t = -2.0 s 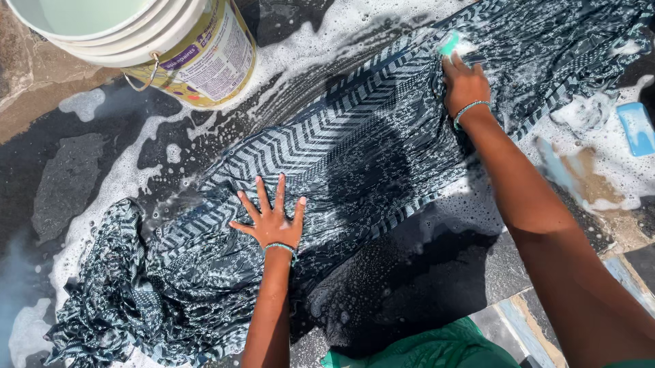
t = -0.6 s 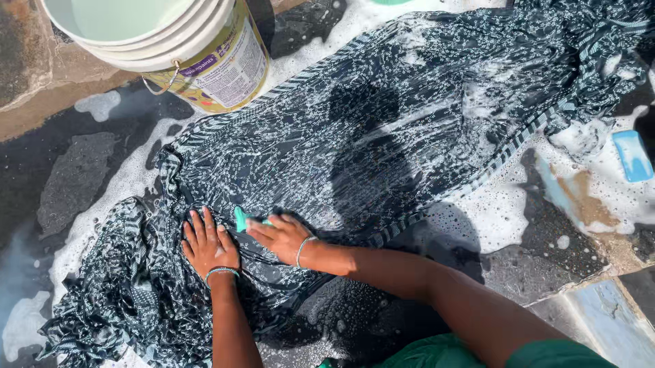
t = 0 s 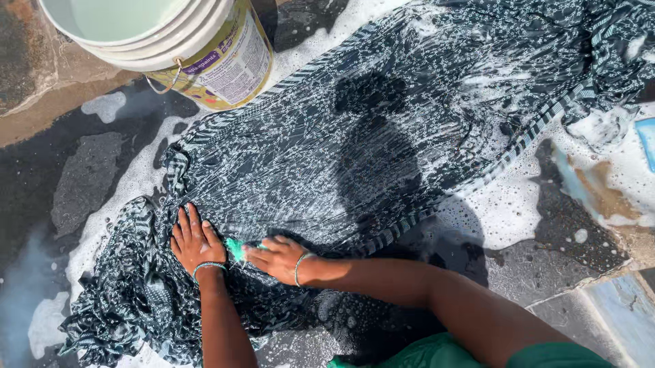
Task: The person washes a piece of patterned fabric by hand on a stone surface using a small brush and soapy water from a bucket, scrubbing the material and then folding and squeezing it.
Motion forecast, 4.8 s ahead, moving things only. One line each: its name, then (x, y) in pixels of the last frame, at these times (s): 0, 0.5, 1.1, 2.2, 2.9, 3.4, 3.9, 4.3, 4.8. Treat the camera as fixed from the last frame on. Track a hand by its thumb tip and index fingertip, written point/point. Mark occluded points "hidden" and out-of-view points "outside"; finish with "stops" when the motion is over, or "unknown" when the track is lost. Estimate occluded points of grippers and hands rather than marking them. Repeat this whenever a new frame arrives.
dark blue and white patterned fabric: (327, 169) (322, 180) (322, 184) (333, 171) (329, 182) (343, 174) (326, 179) (299, 190) (320, 180)
small green scrub brush: (241, 249) (316, 189) (450, 105) (236, 245) (412, 111) (512, 83) (482, 101) (285, 247) (296, 268)
left hand: (207, 227)/(191, 208) (227, 222)/(204, 209) (283, 219)/(280, 215) (211, 233)/(196, 215) (199, 239)/(183, 223) (312, 206)/(298, 184) (340, 215)/(325, 190) (270, 267)/(263, 243) (268, 257)/(260, 235)
right hand: (286, 235)/(265, 226) (340, 210)/(331, 202) (468, 127)/(464, 123) (283, 235)/(260, 224) (429, 135)/(419, 117) (510, 113)/(502, 98) (463, 66)/(463, 57) (316, 258)/(296, 246) (316, 290)/(304, 275)

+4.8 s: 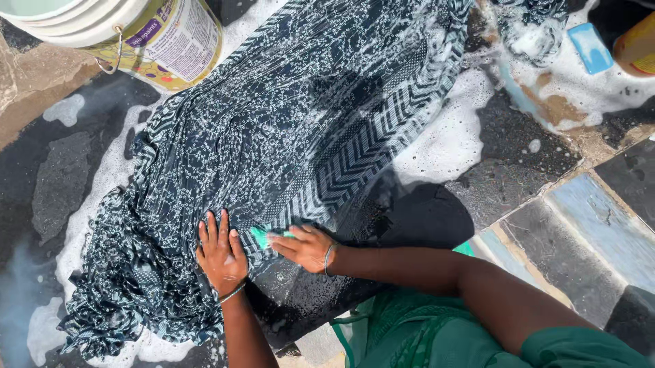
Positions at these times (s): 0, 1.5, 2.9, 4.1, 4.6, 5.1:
dark blue and white patterned fabric: (271, 148) (306, 126) (294, 137) (292, 161) (302, 155) (301, 157)
small green scrub brush: (265, 238) (410, 11) (527, 68) (443, 99) (388, 112) (334, 139)
left hand: (233, 232)/(221, 212) (196, 203)/(185, 202) (254, 248)/(249, 252) (256, 231)/(246, 210) (244, 241)/(231, 221) (226, 227)/(221, 233)
right hand: (288, 256)/(274, 244) (403, 44)/(399, 22) (525, 98)/(522, 93) (457, 135)/(446, 110) (409, 140)/(396, 123) (366, 156)/(339, 142)

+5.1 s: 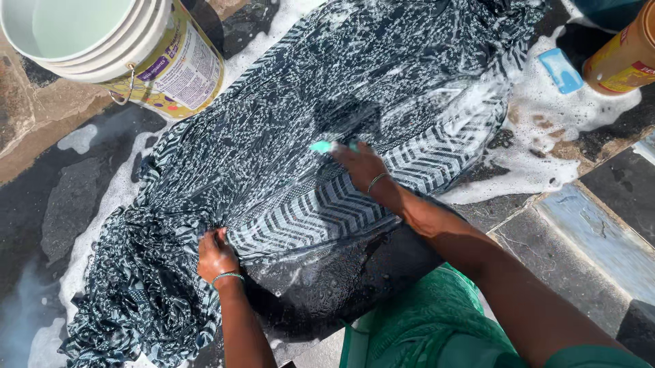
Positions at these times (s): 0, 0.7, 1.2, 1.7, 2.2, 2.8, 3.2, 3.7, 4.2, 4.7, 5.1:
dark blue and white patterned fabric: (297, 164) (299, 166) (297, 171) (306, 162) (309, 151) (304, 163) (297, 171) (298, 178) (305, 170) (313, 180) (330, 165)
small green scrub brush: (327, 147) (465, 49) (373, 55) (251, 114) (415, 30) (234, 201) (361, 61) (411, 18) outside (396, 13) (419, 27)
left hand: (223, 227)/(219, 232) (214, 230)/(207, 232) (218, 220)/(212, 225) (203, 217)/(200, 222) (255, 157)/(247, 165) (228, 218)/(220, 210) (224, 199)/(215, 188) (203, 223)/(189, 213) (197, 237)/(184, 223) (174, 251)/(165, 239) (334, 156)/(308, 137)
right hand: (358, 163)/(332, 150) (434, 77)/(429, 58) (393, 81)/(380, 56) (278, 125)/(258, 118) (421, 51)/(423, 46) (266, 219)/(246, 209) (360, 99)/(349, 80) (379, 53)/(374, 30) (370, 13)/outside (401, 37)/(395, 18) (425, 47)/(420, 33)

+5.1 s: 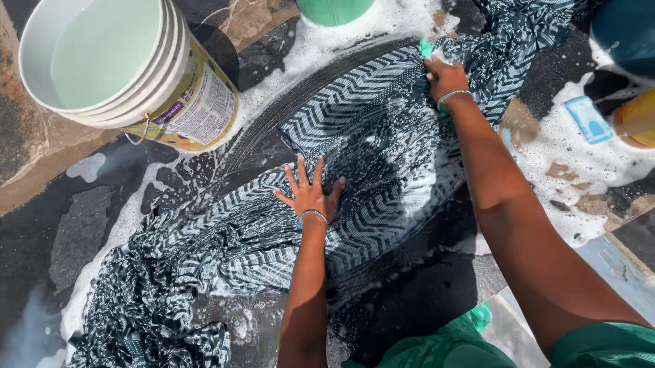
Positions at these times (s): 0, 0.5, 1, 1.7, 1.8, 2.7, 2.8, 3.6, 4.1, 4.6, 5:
dark blue and white patterned fabric: (333, 189) (307, 210) (302, 211) (301, 207) (299, 204) (333, 183) (337, 187) (309, 205) (295, 146) (296, 140) (283, 160)
small green scrub brush: (428, 52) (303, 199) (281, 271) (394, 101) (463, 68) (488, 101) (483, 105) (500, 147) (475, 103) (444, 50) (471, 67)
left hand: (337, 184)/(312, 162) (256, 259)/(239, 242) (246, 250)/(225, 236) (238, 252)/(213, 238) (230, 253)/(213, 238) (340, 197)/(309, 175) (351, 196)/(331, 177) (295, 212)/(267, 194) (223, 152)/(172, 155) (201, 165)/(171, 158) (253, 268)/(246, 268)
right hand: (434, 72)/(428, 58) (343, 200)/(319, 189) (311, 268)/(300, 255) (414, 120)/(398, 106) (445, 84)/(434, 83) (480, 117)/(476, 103) (478, 122)/(475, 110) (476, 136)/(485, 120) (389, 29)/(394, 15) (435, 69)/(433, 60) (479, 90)/(484, 95)

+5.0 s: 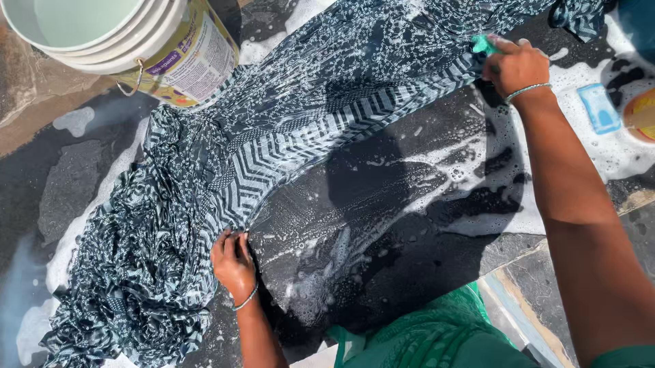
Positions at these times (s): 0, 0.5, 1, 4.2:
dark blue and white patterned fabric: (281, 128) (277, 140) (269, 151) (304, 164)
small green scrub brush: (484, 46) (485, 67) (530, 73) (322, 99)
left hand: (244, 234)/(237, 233) (230, 241)/(230, 241) (255, 250)/(249, 249) (201, 226)/(196, 221)
right hand: (490, 72)/(494, 77) (493, 90)/(495, 92) (535, 103)/(529, 100) (337, 120)/(337, 111)

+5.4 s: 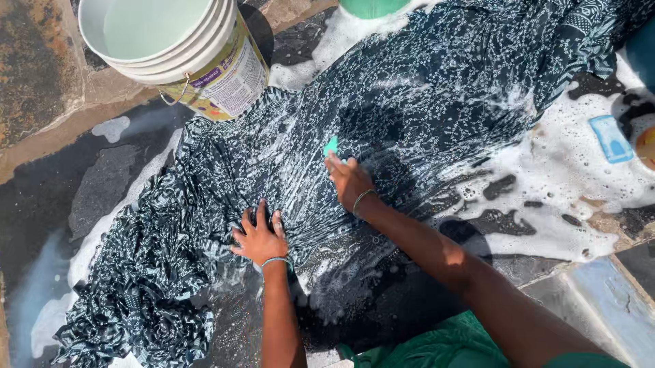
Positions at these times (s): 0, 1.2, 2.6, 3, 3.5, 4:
dark blue and white patterned fabric: (327, 174) (337, 177) (343, 196) (349, 201) (367, 182) (365, 186)
small green scrub brush: (333, 149) (232, 239) (447, 69) (308, 151) (296, 175) (295, 186)
left hand: (268, 217)/(252, 208) (229, 261)/(219, 242) (206, 220)/(191, 212) (243, 225)/(240, 215) (283, 203)/(284, 189) (234, 221)/(230, 211)
right hand: (337, 188)/(326, 174) (258, 256)/(238, 247) (453, 94)/(443, 76) (332, 166)/(312, 156) (326, 186)/(306, 177) (320, 206)/(296, 197)

